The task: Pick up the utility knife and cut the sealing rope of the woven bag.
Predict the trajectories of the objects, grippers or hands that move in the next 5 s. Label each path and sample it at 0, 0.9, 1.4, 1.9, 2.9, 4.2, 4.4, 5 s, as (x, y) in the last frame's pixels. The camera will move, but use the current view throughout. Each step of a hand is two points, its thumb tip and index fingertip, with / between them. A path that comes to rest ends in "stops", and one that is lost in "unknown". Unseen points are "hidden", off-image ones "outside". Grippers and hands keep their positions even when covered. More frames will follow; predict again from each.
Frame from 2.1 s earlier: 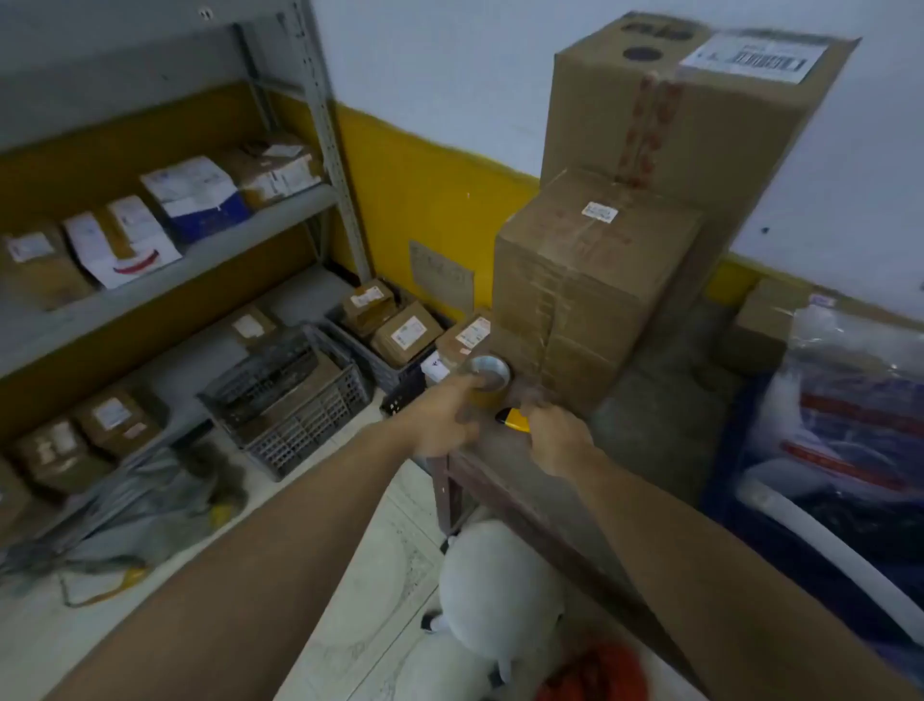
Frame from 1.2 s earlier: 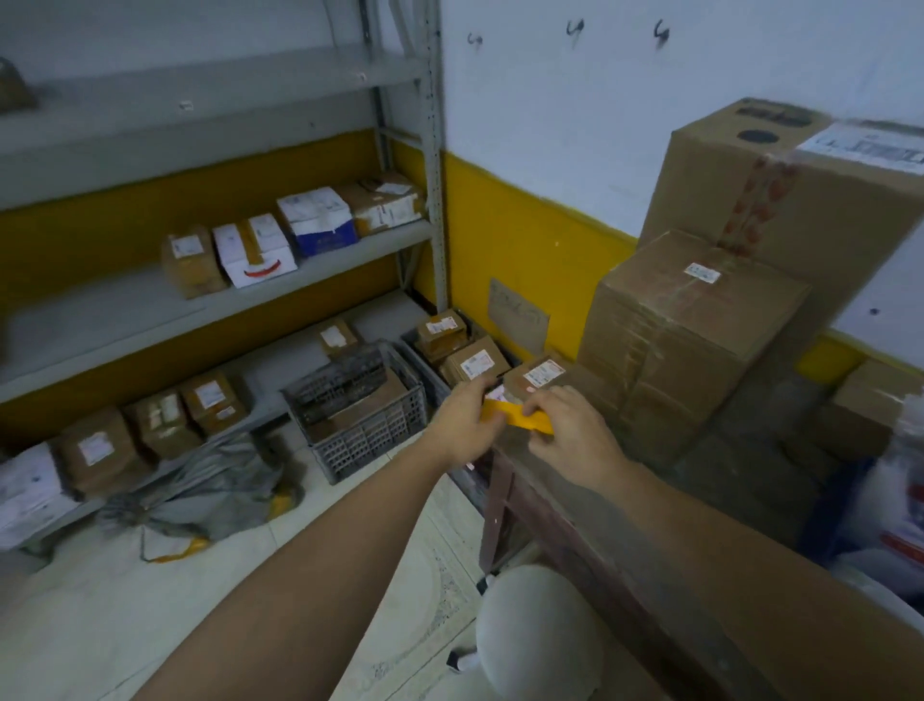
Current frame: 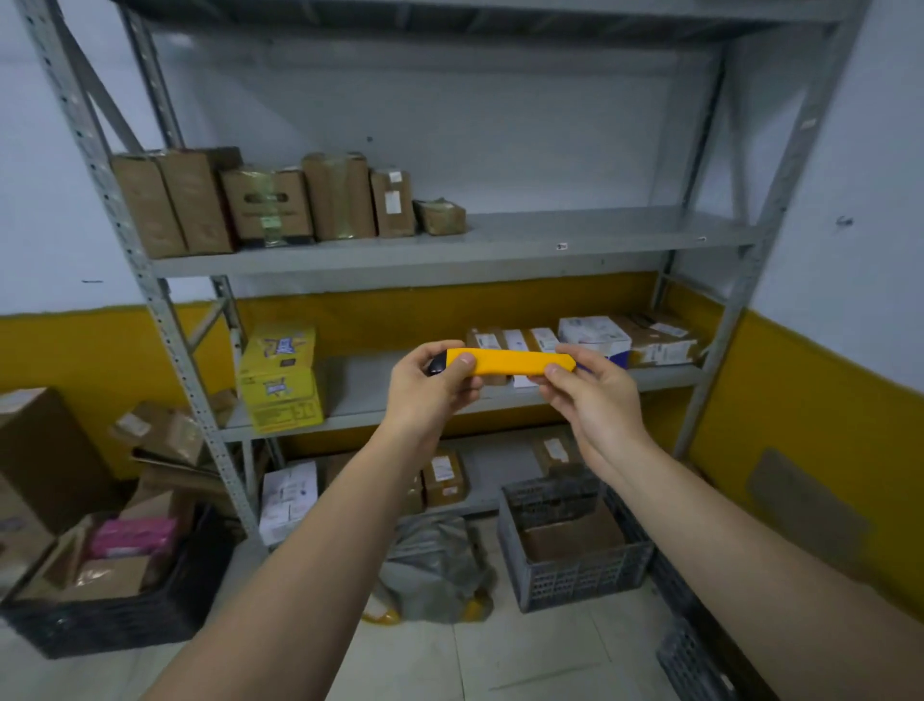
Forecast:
yellow utility knife: (505, 361) (473, 281) (449, 391) (461, 494) (430, 527) (460, 539) (473, 540) (474, 541)
gray-green woven bag: (430, 571) (430, 571) (430, 571) (430, 571) (430, 571) (453, 569) stops
yellow tape sealing rope: (378, 617) (378, 617) (378, 617) (378, 617) (378, 617) (434, 572) (446, 576) (443, 574)
left hand: (469, 359)/(465, 349) (454, 286)/(450, 283) (435, 404)/(431, 400) (450, 506)/(447, 502) (400, 541)/(403, 537) (439, 523)/(447, 526) (452, 527)/(458, 532) (453, 525)/(456, 527)
right hand: (550, 370)/(556, 349) (468, 278)/(468, 279) (440, 394)/(441, 395) (454, 498)/(452, 498) (422, 536)/(426, 535) (460, 536)/(455, 538) (468, 543)/(466, 541) (473, 542)/(467, 547)

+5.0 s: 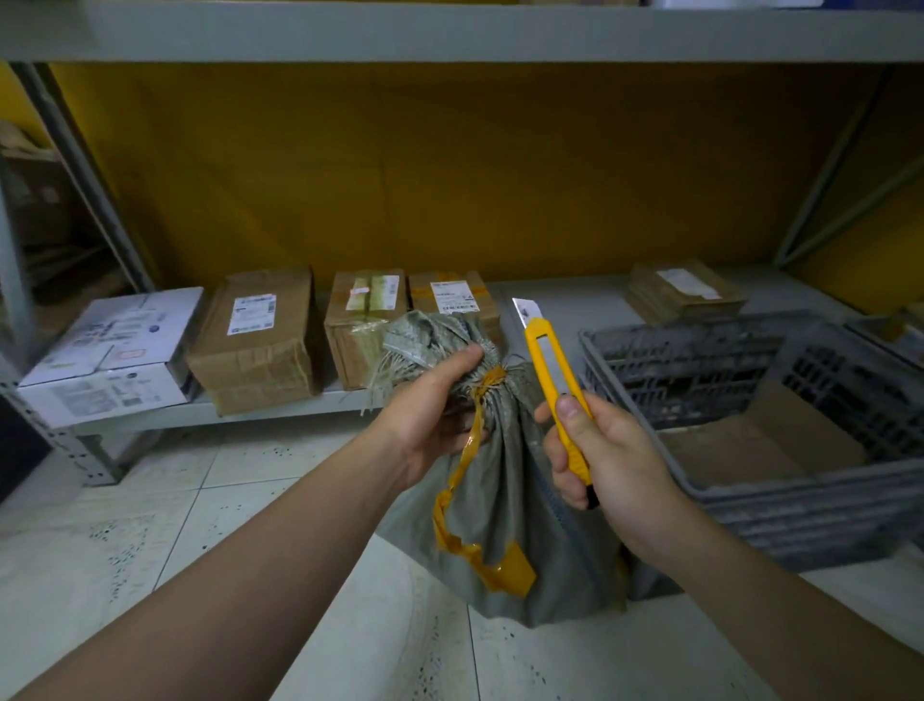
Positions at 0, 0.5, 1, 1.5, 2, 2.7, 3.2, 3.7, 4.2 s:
yellow utility knife: (562, 397) (573, 361) (582, 372) (586, 378) (598, 407) (588, 424) (611, 421) (555, 459) (565, 475)
gray-green woven bag: (498, 499) (507, 504) (509, 518) (515, 522) (517, 527) (514, 552) (512, 543) (504, 550) (499, 552)
yellow tape sealing rope: (446, 499) (469, 508) (474, 545) (500, 554) (500, 569) (500, 577) (494, 576) (482, 578) (470, 584)
left hand: (485, 349)/(493, 371) (518, 365)/(510, 389) (537, 428)/(528, 383) (537, 425)/(566, 391) (528, 417)/(545, 377) (554, 491)/(548, 426) (537, 462)/(512, 407) (512, 459)/(502, 427) (492, 451)/(479, 429)
right hand: (560, 398)/(536, 419) (528, 400)/(546, 384) (544, 400)/(571, 409) (557, 399)/(571, 421) (568, 406)/(575, 411) (559, 422)/(562, 426) (606, 435)/(598, 449) (572, 486)/(568, 468) (575, 481)/(549, 448)

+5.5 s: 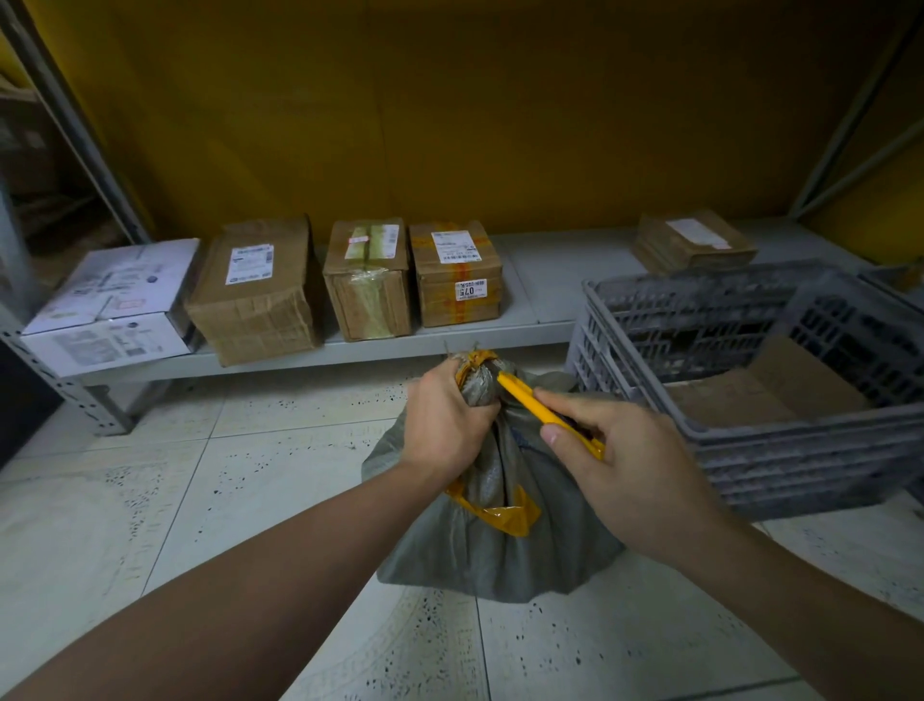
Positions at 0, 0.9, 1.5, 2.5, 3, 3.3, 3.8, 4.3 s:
yellow utility knife: (550, 415) (529, 401) (543, 401) (567, 376) (555, 368) (565, 356) (569, 358) (595, 380)
left hand: (497, 400)/(492, 370) (499, 389)/(494, 366) (502, 392)/(503, 382) (502, 401)/(491, 369) (502, 405)/(491, 367) (503, 406)/(493, 367) (503, 398)/(487, 363) (495, 394)/(484, 340)
right hand: (546, 422)/(532, 380) (550, 424)/(531, 388) (552, 402)/(532, 369) (539, 389)/(536, 382) (560, 362)/(537, 392) (568, 347)/(556, 405) (563, 382)/(547, 370) (605, 401)/(600, 394)

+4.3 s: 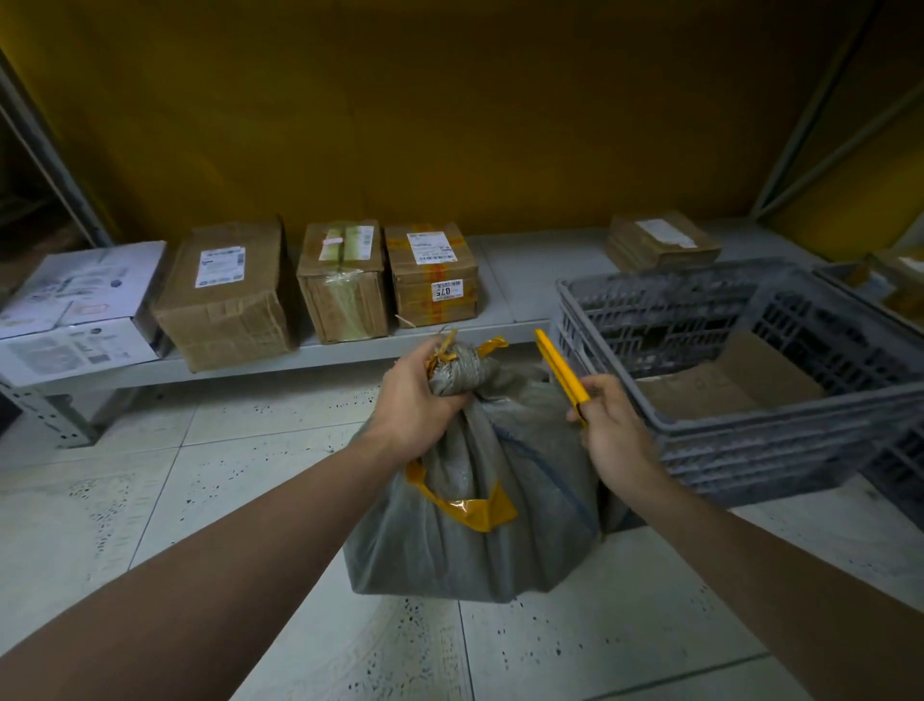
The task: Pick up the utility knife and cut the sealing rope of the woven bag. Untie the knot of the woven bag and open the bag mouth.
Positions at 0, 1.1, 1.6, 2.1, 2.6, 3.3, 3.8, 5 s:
yellow utility knife: (564, 374) (539, 482) (539, 515) (602, 554) stops
gray-green woven bag: (476, 484) (409, 504) (406, 507) (404, 510) (407, 517) (453, 504) (462, 504) (478, 503)
yellow tape sealing rope: (439, 502) (430, 495) (427, 501) (424, 505) (445, 504) (499, 469) (497, 479) (496, 477)
left hand: (471, 392)/(459, 339) (444, 394)/(453, 349) (448, 402)/(452, 355) (483, 402)/(447, 342) (461, 370)/(456, 325) (470, 345)/(461, 357) (477, 343)/(476, 328) (473, 346)/(473, 319)
right hand: (578, 396)/(573, 389) (563, 517)/(540, 497) (556, 549)/(546, 495) (526, 383)/(530, 378) (451, 390)/(496, 346) (500, 380)/(514, 339) (530, 311)/(534, 304) (472, 364)/(518, 303)

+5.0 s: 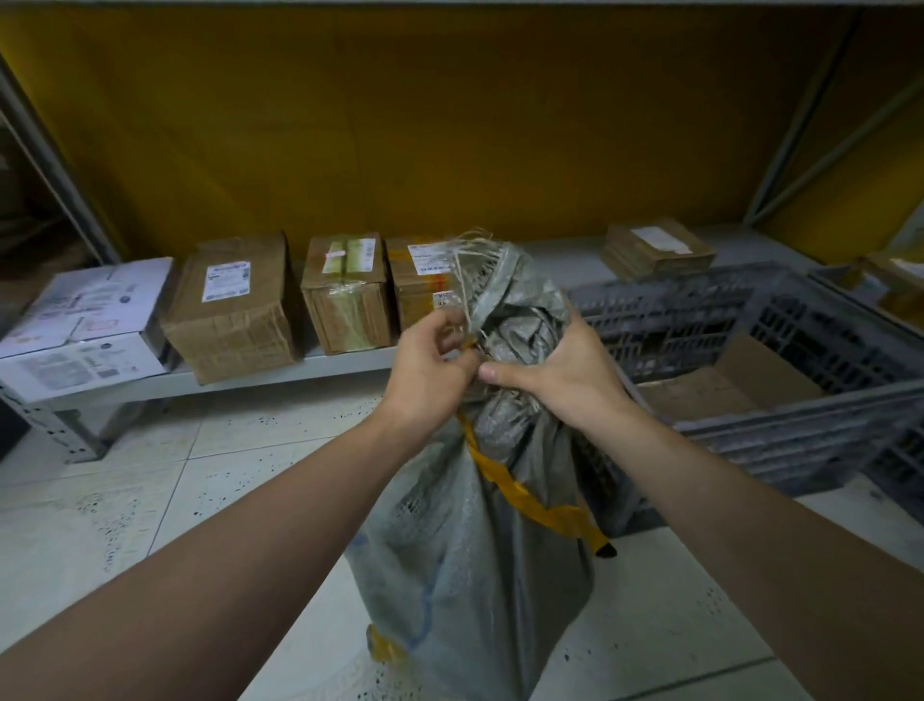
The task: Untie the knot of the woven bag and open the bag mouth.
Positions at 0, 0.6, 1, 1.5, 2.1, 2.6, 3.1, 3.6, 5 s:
gray-green woven bag: (484, 506) (479, 499) (483, 489) (498, 485) (495, 493) (504, 449) (498, 452) (526, 471) (521, 494)
yellow tape sealing rope: (501, 480) (520, 462) (525, 444) (549, 428) (556, 437) (469, 427) (368, 422) (350, 421) (460, 343)
left hand: (475, 353)/(475, 326) (489, 348)/(473, 333) (487, 347)/(461, 322) (468, 377)/(468, 383) (526, 362)/(519, 382) (456, 313)/(462, 339) (415, 305)/(402, 325) (402, 307)/(399, 325) (424, 274)/(435, 277)
right hand: (476, 370)/(519, 310) (521, 345)/(535, 322) (541, 334)/(552, 310) (567, 308)/(615, 291) (572, 333)/(606, 293) (589, 314)/(638, 274) (555, 322)/(562, 290) (598, 319)/(591, 293) (548, 287)/(561, 310)

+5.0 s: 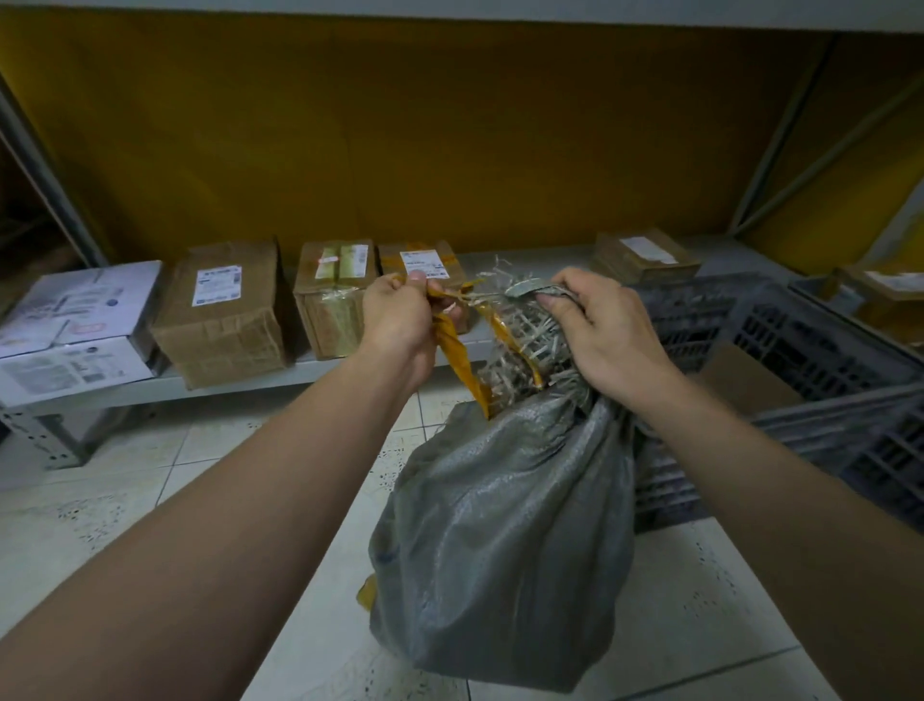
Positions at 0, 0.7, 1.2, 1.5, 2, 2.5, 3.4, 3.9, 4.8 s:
gray-green woven bag: (513, 499) (544, 495) (556, 495) (535, 502) (520, 491) (520, 469) (524, 443) (525, 452) (510, 475)
yellow tape sealing rope: (456, 351) (341, 380) (284, 437) (338, 382) (352, 534) stops
left hand: (419, 282)/(429, 285) (251, 331)/(260, 330) (227, 358)/(223, 367) (299, 365)/(299, 368) (485, 353)/(483, 334) (443, 321)/(445, 318) (451, 322)/(459, 200) (514, 323)/(510, 334) (525, 338)/(528, 241)
right hand: (539, 296)/(553, 319) (621, 338)/(641, 352) (669, 310)/(692, 340) (603, 320)/(618, 327) (545, 296)/(555, 292) (600, 307)/(631, 232) (670, 270)/(692, 211) (611, 342)/(654, 260) (515, 334)/(525, 321)

